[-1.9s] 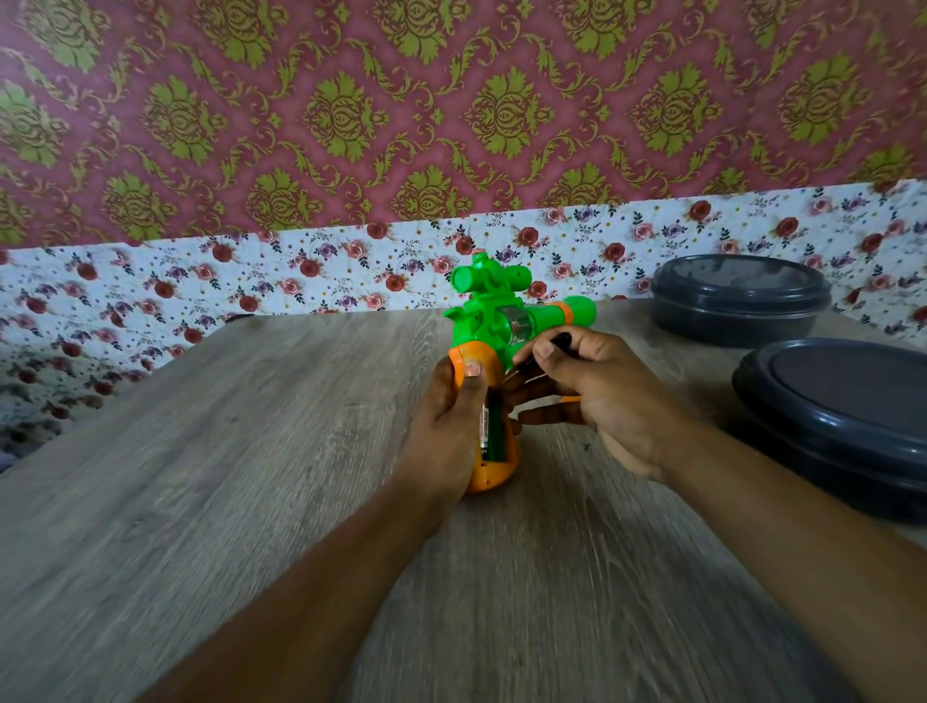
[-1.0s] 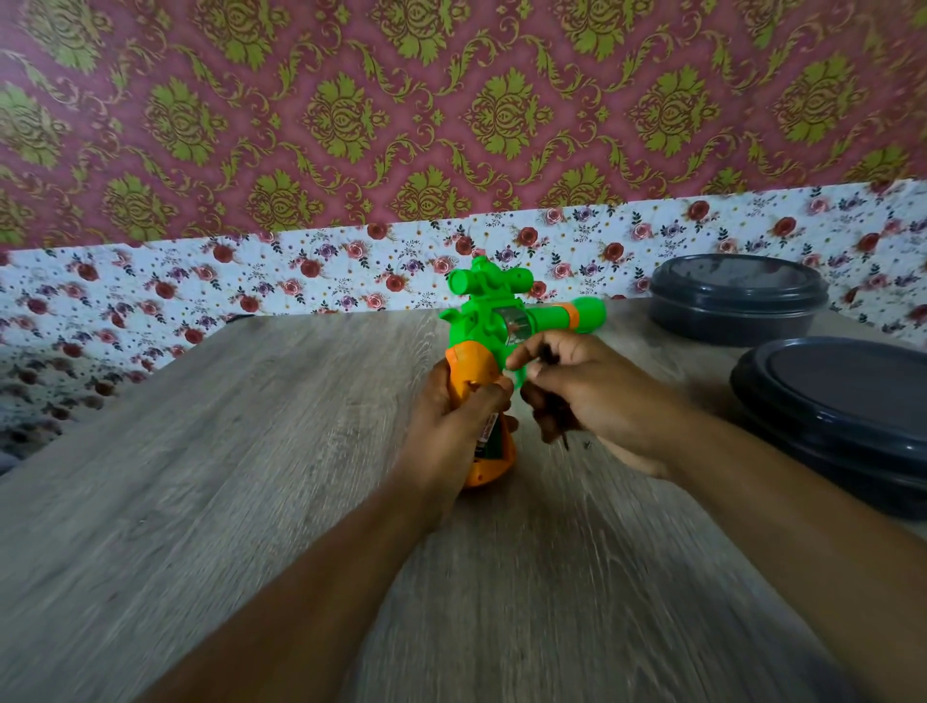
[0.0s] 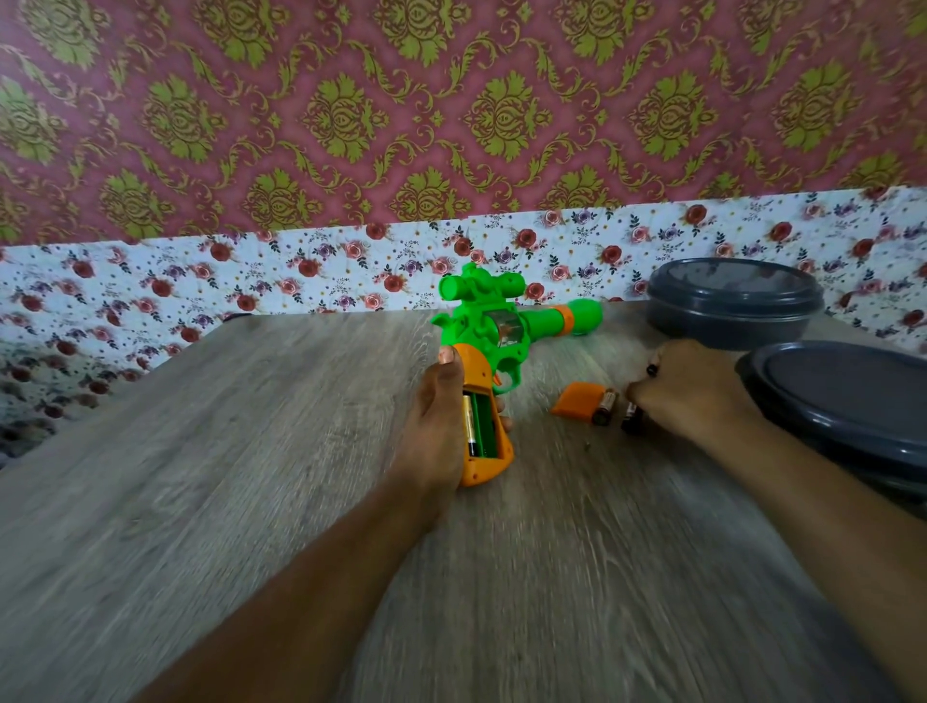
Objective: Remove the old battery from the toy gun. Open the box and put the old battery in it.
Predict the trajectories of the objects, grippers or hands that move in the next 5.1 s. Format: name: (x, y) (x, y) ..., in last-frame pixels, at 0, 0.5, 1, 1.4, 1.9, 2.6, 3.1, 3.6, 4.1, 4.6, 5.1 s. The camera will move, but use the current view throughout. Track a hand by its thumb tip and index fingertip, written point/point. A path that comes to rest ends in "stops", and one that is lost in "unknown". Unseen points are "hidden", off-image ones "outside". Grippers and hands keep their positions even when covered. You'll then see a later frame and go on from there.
green and orange toy gun: (488, 338) (488, 338) (486, 336) (485, 335) (486, 338) (486, 337) (483, 338) (479, 348) (468, 358) (475, 367) (482, 370)
small black screwdriver: (653, 370) (633, 329) (507, 368) (509, 364) (520, 360) (530, 391) (619, 349) (594, 403) (565, 464) (550, 480) (570, 481)
black and white AA battery: (471, 425) (471, 425) (471, 425) (471, 425) (471, 425) (481, 425) (615, 366) (631, 411) stops
left hand: (447, 348)/(478, 361) (449, 351)/(482, 362) (443, 346)/(501, 355) (454, 354)/(490, 358) (476, 365)/(490, 366) (486, 380)/(490, 372) (467, 361)/(483, 362) (464, 352)/(475, 372) (460, 388)/(456, 407) (470, 397)/(461, 425) (507, 323)/(516, 308)
right hand: (639, 393)/(654, 397) (602, 319)/(606, 346) (494, 364)/(479, 365) (504, 347)/(486, 363) (519, 338)/(498, 359) (492, 408)/(481, 396) (591, 368)/(609, 356) (641, 394)/(655, 397) (551, 459)/(529, 446) (552, 472)/(537, 463) (601, 392)/(590, 390)

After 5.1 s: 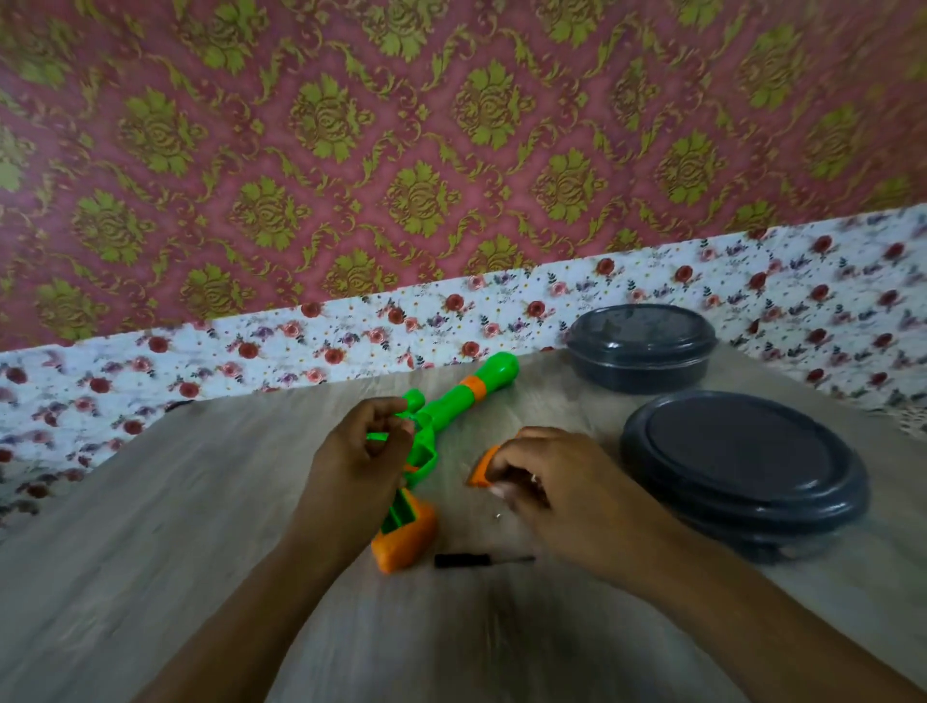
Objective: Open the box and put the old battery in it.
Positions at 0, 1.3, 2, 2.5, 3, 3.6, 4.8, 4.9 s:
round translucent grey box: (640, 364) (603, 357) (217, 486) (167, 529) (221, 511) (211, 500) (199, 496) (195, 499)
round dark grey lid: (640, 330) (603, 317) (201, 415) (156, 470) (188, 462) (153, 423) (227, 418) (227, 418)
left hand: (404, 414)/(412, 398) (577, 331)/(569, 326) (172, 527)/(99, 411) (157, 569)/(59, 479) (172, 551)/(103, 501) (193, 564)/(114, 509) (167, 563)/(22, 477) (172, 556)/(58, 471)
right hand: (485, 477)/(480, 473) (633, 347)/(616, 311) (299, 464)/(258, 426) (175, 516)/(209, 472) (69, 549)/(118, 473) (54, 455)/(117, 416) (326, 456)/(325, 419) (385, 452)/(389, 421)

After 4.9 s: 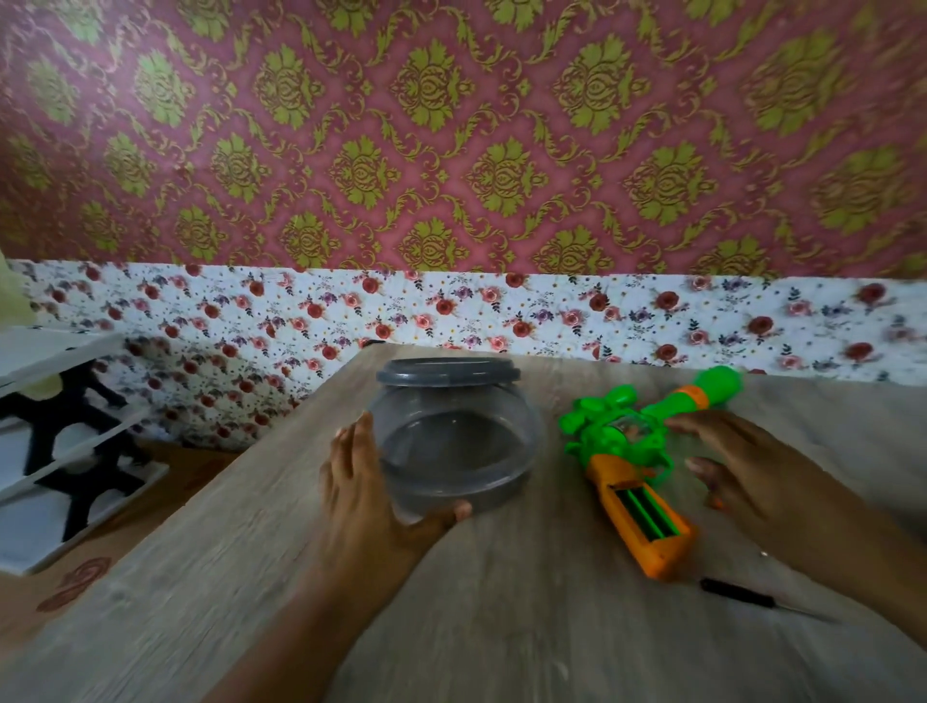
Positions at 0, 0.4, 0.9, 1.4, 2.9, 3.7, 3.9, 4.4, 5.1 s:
round dark grey lid: (449, 371) (449, 371) (449, 371) (449, 371) (449, 371) (449, 365) (449, 365) (454, 372) (445, 407)
left hand: (477, 504)/(365, 394) (626, 490)/(528, 404) (787, 512)/(806, 431) (778, 524)/(808, 454) (447, 450)/(438, 441) (415, 357)/(409, 366) (421, 361)/(408, 369) (433, 379)/(390, 359) (422, 441)/(368, 413)
right hand: (677, 458)/(655, 423) (774, 497)/(763, 466) (790, 533)/(807, 504) (799, 518)/(797, 486) (464, 458)/(486, 452) (491, 351)/(507, 349) (486, 359)/(499, 354) (516, 355)/(512, 367) (503, 382)/(524, 378)

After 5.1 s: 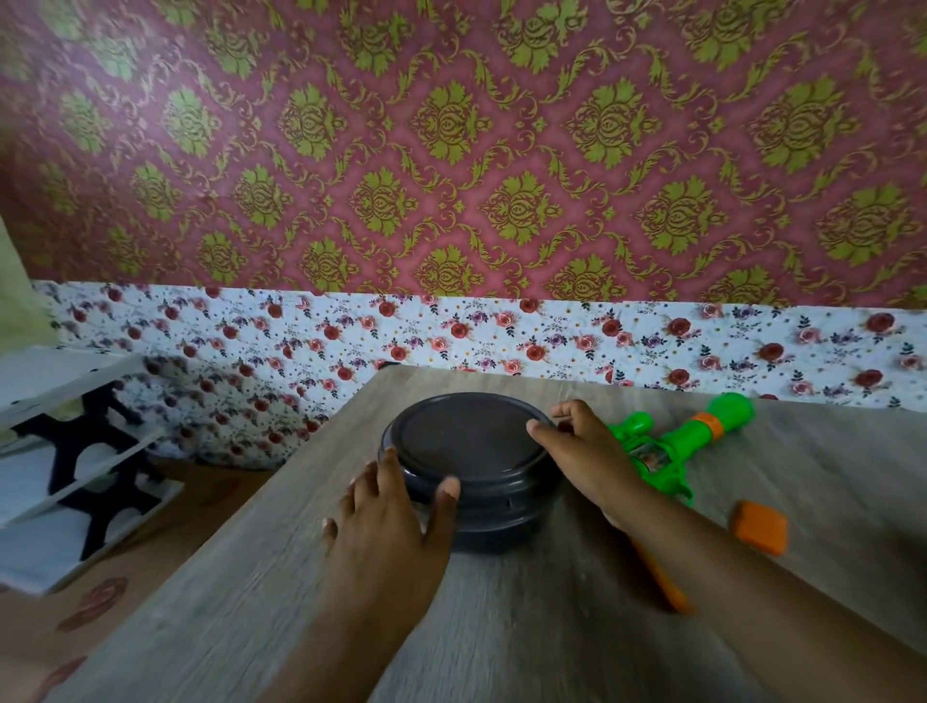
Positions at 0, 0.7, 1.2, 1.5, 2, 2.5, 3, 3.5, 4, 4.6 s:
round translucent grey box: (475, 504) (469, 515) (472, 517) (468, 518) (456, 514) (460, 511) (553, 493) (907, 443) (925, 465) outside
round dark grey lid: (471, 436) (468, 445) (471, 445) (467, 444) (472, 443) (473, 443) (559, 412) (908, 375) outside outside
left hand: (458, 477)/(398, 444) (405, 442)/(380, 435) (405, 442)/(384, 416) (407, 437)/(385, 440) (402, 442)/(385, 441) (404, 448)/(383, 446) (474, 423)/(469, 399) (837, 370)/(825, 375) (872, 413)/(837, 403) (922, 433)/(922, 433)
right hand: (528, 413)/(546, 408) (527, 422)/(547, 425) (533, 422)/(547, 417) (514, 420)/(539, 400) (437, 531)/(441, 462) (438, 535)/(441, 472) (577, 558)/(532, 443) outside outside outside

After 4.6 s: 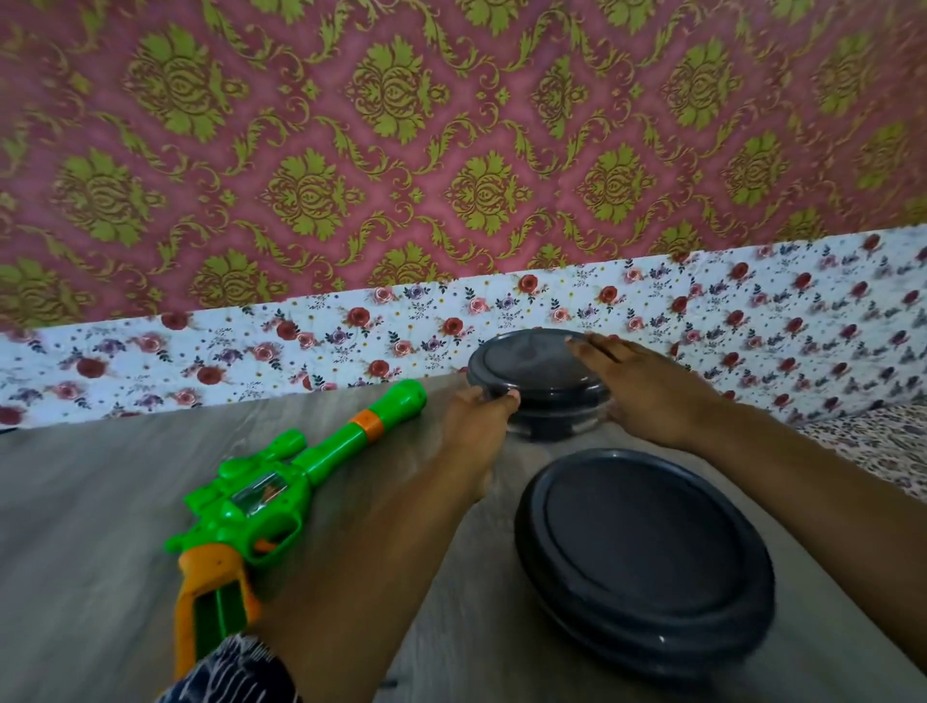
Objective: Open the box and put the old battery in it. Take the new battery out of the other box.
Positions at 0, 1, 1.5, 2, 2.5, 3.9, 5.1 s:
round translucent grey box: (640, 623) (630, 616) (624, 621) (674, 649) (642, 664) (605, 602) (621, 600)
round dark grey lid: (645, 548) (634, 528) (632, 539) (678, 561) (653, 588) (757, 602) (699, 538)
left hand: (517, 392)/(519, 391) (646, 702)/(561, 510) (635, 684)/(557, 501) outside/(563, 540) outside/(494, 476) outside/(583, 518) (619, 687)/(563, 625)
right hand: (595, 408)/(567, 328) (556, 436)/(574, 450) (556, 445)/(582, 469) (612, 445)/(634, 472) (519, 482)/(520, 505) (785, 524)/(783, 526) (658, 599)/(669, 478)

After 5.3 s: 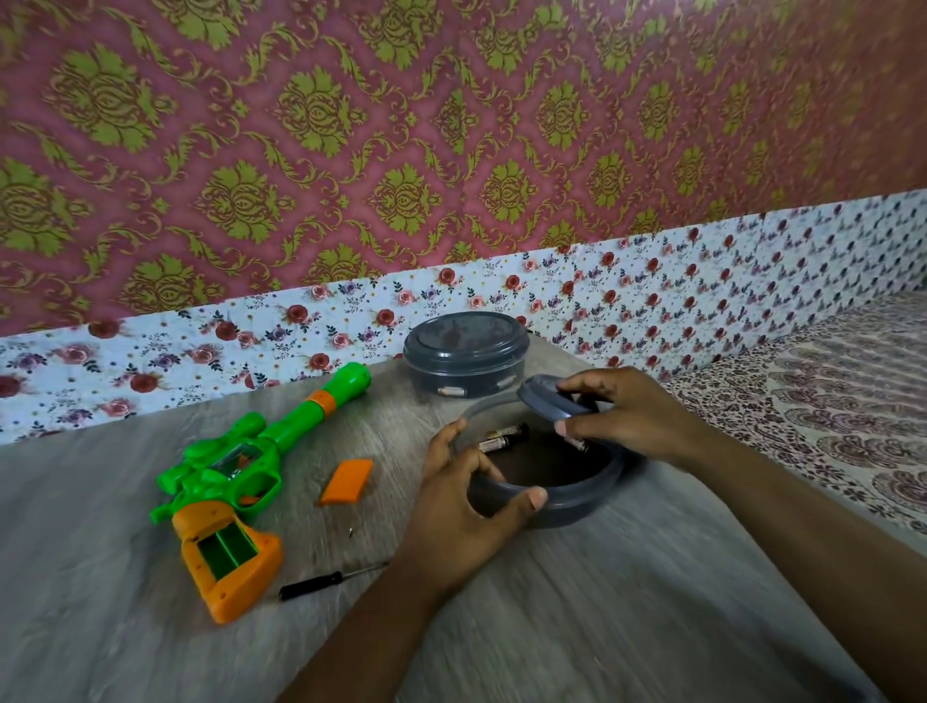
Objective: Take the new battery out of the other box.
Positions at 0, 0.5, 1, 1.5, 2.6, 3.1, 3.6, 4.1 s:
round dark grey lid: (568, 406) (553, 394) (576, 393) stops
pair of AA batteries: (503, 439) (503, 439) (503, 439) (503, 439) (523, 444) (452, 450) (355, 458) (374, 528)
black and white AA battery: (577, 441) (577, 441) hidden hidden hidden hidden (448, 422) (403, 521)
left hand: (541, 497)/(503, 492) (525, 479)/(497, 495) (519, 473)/(509, 463) (499, 470)/(503, 463) (510, 450)/(506, 429) (514, 429)/(501, 426) (370, 454)/(347, 480) (389, 506)/(370, 489)
right hand: (553, 429)/(548, 383) (533, 408)/(526, 375) (511, 445)/(502, 450) (526, 468)/(531, 474) (540, 457)/(527, 456) (538, 449)/(531, 443) (439, 407)/(442, 393) (410, 481)/(404, 473)

